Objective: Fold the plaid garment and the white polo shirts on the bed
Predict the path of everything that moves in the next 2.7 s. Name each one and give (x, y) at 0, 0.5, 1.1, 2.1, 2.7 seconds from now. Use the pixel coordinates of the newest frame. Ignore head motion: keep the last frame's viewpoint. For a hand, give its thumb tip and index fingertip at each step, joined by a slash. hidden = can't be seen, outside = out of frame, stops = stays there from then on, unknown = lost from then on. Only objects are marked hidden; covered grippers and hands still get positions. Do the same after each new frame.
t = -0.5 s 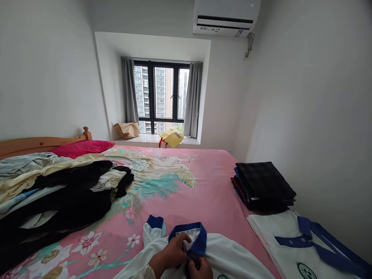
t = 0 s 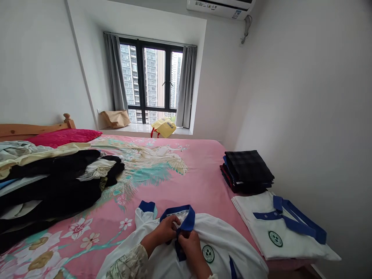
white long-sleeved polo shirt with blue trim: (174, 265) (176, 277) outside outside outside
left hand: (179, 237)/(179, 226) (179, 235)/(181, 225) (178, 233)/(177, 225) (160, 215)/(164, 215) (159, 220)/(157, 218)
right hand: (179, 233)/(180, 235) (181, 236)/(179, 231) (180, 236)/(180, 235) (196, 210)/(188, 207) (197, 207)/(195, 201)

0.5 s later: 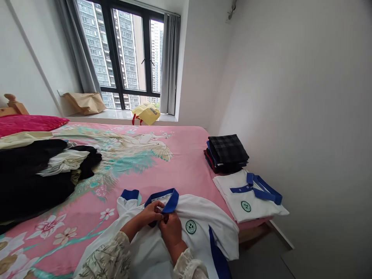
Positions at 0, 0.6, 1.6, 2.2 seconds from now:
white long-sleeved polo shirt with blue trim: (160, 254) (159, 273) (162, 257) (161, 256)
left hand: (162, 218)/(165, 209) (161, 217)/(161, 210) (143, 202)/(147, 202) (141, 208)/(140, 206)
right hand: (165, 218)/(163, 215) (163, 219)/(164, 218) (179, 194)/(171, 192) (180, 191)/(179, 186)

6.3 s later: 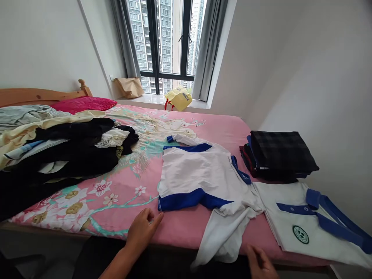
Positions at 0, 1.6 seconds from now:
left hand: (161, 212)/(153, 220) (154, 210)/(151, 207)
right hand: (247, 246)/(249, 248) (229, 249)/(227, 244)

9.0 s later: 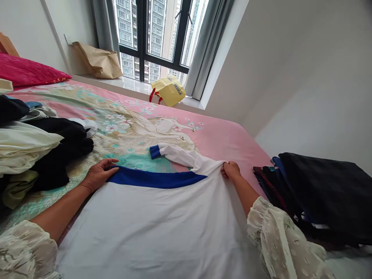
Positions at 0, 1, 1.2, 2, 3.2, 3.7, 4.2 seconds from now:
white long-sleeved polo shirt with blue trim: (160, 229) (163, 233) (170, 239) (178, 277) (178, 277) outside hidden
left hand: (122, 166)/(118, 161) (120, 165)/(116, 162) (123, 159)/(119, 157) (130, 235)/(127, 208) unknown
right hand: (223, 162)/(221, 165) (223, 197)/(230, 188) (228, 194)/(236, 186) (227, 200)/(235, 191) outside unknown

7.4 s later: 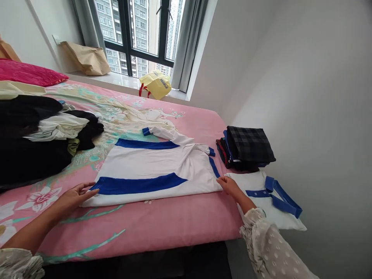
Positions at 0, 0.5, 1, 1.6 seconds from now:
left hand: (102, 188)/(97, 184) (91, 200)/(90, 190) unknown
right hand: (217, 178)/(219, 181) (216, 188)/(219, 190) (217, 191)/(219, 195) (191, 202)/(193, 190)

